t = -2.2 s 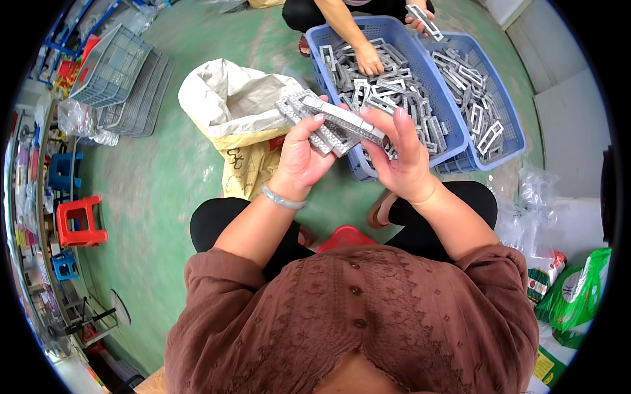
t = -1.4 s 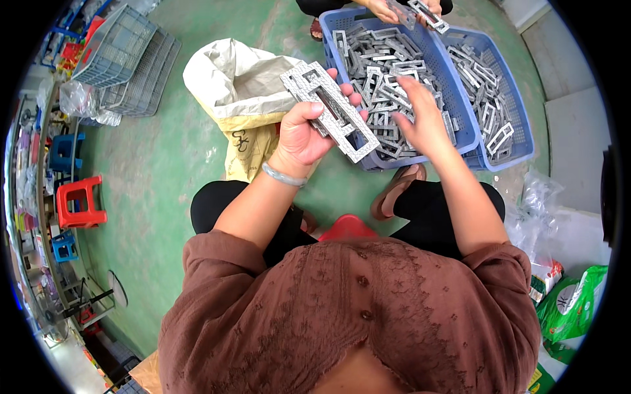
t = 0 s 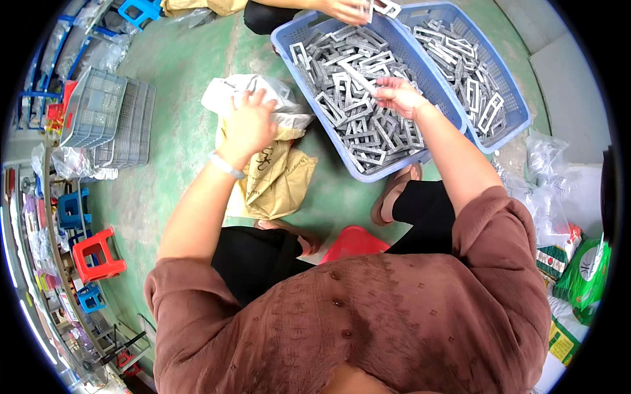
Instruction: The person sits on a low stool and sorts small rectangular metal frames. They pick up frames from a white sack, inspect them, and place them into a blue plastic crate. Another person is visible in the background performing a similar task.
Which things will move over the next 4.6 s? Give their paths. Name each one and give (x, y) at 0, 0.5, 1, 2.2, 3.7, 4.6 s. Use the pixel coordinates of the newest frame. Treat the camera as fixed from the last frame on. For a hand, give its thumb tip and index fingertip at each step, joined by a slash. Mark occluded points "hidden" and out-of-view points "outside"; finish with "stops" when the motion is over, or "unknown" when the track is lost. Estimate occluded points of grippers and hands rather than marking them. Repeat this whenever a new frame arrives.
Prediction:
white and yellow woven sack: (264, 143) (249, 151) (221, 190) (201, 156) (222, 120) (221, 112)
grey rectangular metal frame: (359, 79) (384, 65) (316, 59) (223, 47) (296, 51) (341, 141)
left hand: (274, 122)/(273, 100) (229, 141)/(234, 135) (157, 167)/(156, 159) (117, 155)/(118, 153) (132, 140)/(124, 120) (265, 135)/(320, 129)
right hand: (374, 92)/(374, 83) (402, 83)/(395, 77) (327, 73)/(322, 75) (205, 86)/(204, 82) (301, 79)/(326, 59) (385, 140)/(371, 133)

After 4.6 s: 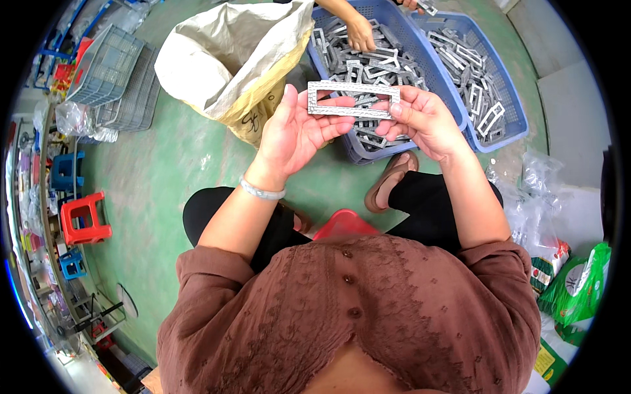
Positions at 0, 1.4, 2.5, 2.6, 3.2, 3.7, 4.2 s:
grey rectangular metal frame: (353, 100) (322, 115) (318, 125) (317, 127) (314, 133) (323, 136) (324, 140)
grey rectangular metal frame: hidden hidden hidden hidden (369, 83) (362, 120) (358, 130)
left hand: (286, 84)/(335, 89) (284, 87)/(324, 85) (284, 92)/(324, 95) (284, 95)/(324, 98) (303, 108)/(320, 104) (308, 103)/(323, 96) (310, 114)/(317, 98)
right hand: (393, 104)/(380, 100) (390, 118)/(394, 106) (361, 101)/(366, 93) (350, 97)/(356, 88) (364, 89)/(370, 75) (392, 140)/(399, 96) (386, 157)/(398, 118)

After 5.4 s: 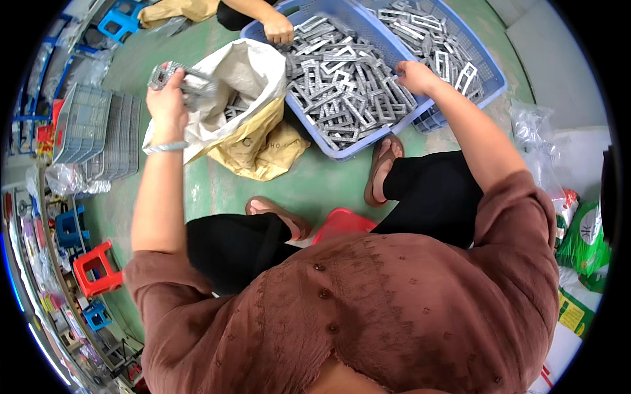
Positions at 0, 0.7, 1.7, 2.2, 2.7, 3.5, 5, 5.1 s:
grey rectangular metal frame: hidden hidden (311, 114) (299, 105) (288, 133) (277, 152) (265, 158) (266, 157)
left hand: (179, 70)/(172, 65) (222, 101)/(217, 85) (279, 101)/(297, 96) (269, 103)/(279, 81) (222, 105)/(274, 75) (246, 123)/(274, 109) (255, 136)/(256, 104) (256, 131)/(256, 101)
right hand: (400, 80)/(398, 73) (400, 94)/(401, 87) (345, 109)/(332, 100) (336, 136)/(335, 77) (331, 147)/(306, 131) (377, 118)/(389, 104) (329, 112)/(317, 107) (328, 108)/(316, 96)

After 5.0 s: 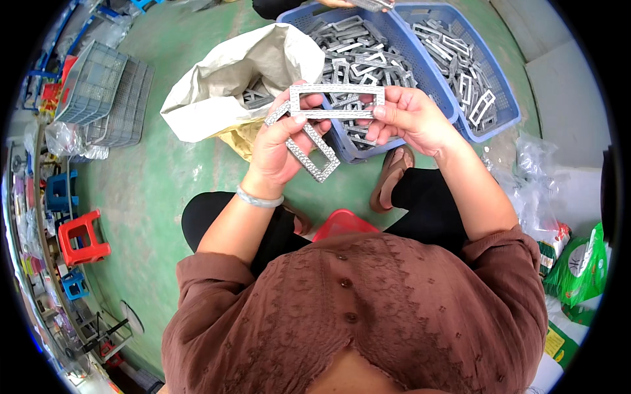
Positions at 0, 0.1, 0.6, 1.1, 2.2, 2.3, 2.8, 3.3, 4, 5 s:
grey rectangular metal frame: (304, 143) (304, 141) (303, 138) (289, 128) hidden hidden hidden hidden hidden hidden
grey rectangular metal frame: (337, 101) (338, 97) (322, 112) (308, 107) hidden hidden hidden hidden hidden hidden
grey rectangular metal frame: hidden hidden hidden hidden hidden hidden (363, 88) (336, 106) (311, 136) (309, 140)
left hand: (300, 117)/(303, 86) (301, 112)/(303, 84) (278, 100)/(292, 77) (266, 94)/(277, 67) (265, 96)/(260, 76) (264, 89)/(261, 74) (316, 100)/(323, 93) (296, 98)/(319, 100) (267, 97)/(313, 89) (304, 106)/(322, 104)
right hand: (376, 110)/(362, 103) (375, 106)/(362, 92) (372, 125)/(357, 101) (389, 103)/(390, 81) (380, 124)/(395, 114) (381, 113)/(394, 113) (395, 91)/(387, 87) (371, 115)/(356, 101) (367, 112)/(359, 75) (398, 73)/(397, 70)

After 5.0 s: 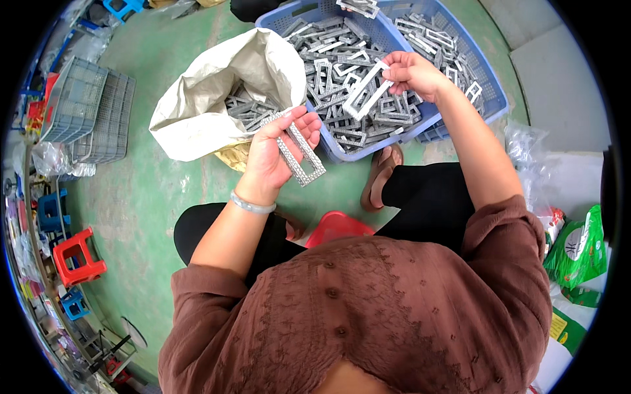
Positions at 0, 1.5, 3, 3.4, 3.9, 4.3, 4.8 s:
grey rectangular metal frame: (294, 149) (294, 144) (222, 97) (238, 78) hidden hidden hidden
grey rectangular metal frame: (369, 90) (307, 113) (228, 92) (241, 77) hidden hidden hidden
grey rectangular metal frame: hidden hidden hidden hidden hidden (387, 68) (369, 69)
left hand: (286, 114)/(305, 110) (265, 102)/(293, 101) (217, 69)/(215, 65) (244, 91)/(241, 75) (272, 94)/(261, 86) (296, 126)/(284, 113) (335, 121)/(327, 103)
right hand: (382, 72)/(381, 69) (339, 132)/(333, 121) (397, 100)/(400, 88) (383, 86)/(388, 66) (381, 84)/(385, 72) (390, 81)/(395, 67) (391, 47)/(389, 40)

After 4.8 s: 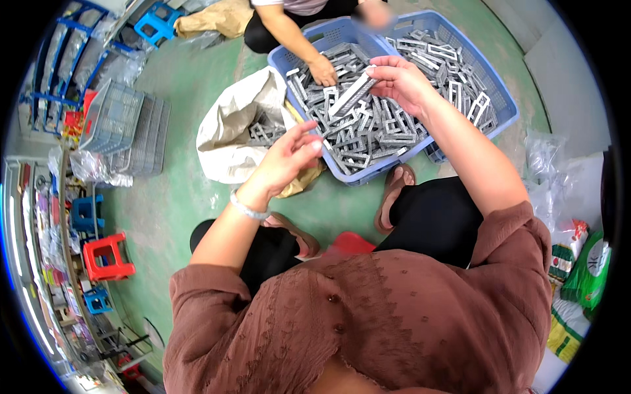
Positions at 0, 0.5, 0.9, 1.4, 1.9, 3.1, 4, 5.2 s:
grey rectangular metal frame: (353, 94) (310, 126) (297, 130) (297, 130) (286, 132) (274, 168) (272, 169) (268, 169)
left hand: (318, 144)/(317, 128) (274, 144)/(289, 133) (270, 145)/(278, 129) (270, 146)/(274, 126) (261, 144)/(256, 120) (262, 147)/(276, 146) (263, 150)/(276, 147) (266, 142)/(268, 142)
right hand: (368, 70)/(370, 63) (342, 99)/(335, 104) (329, 115)/(319, 108) (329, 126)/(319, 100) (327, 148)/(311, 102) (383, 118)/(384, 111) (359, 124)/(349, 115) (306, 149)/(304, 134)

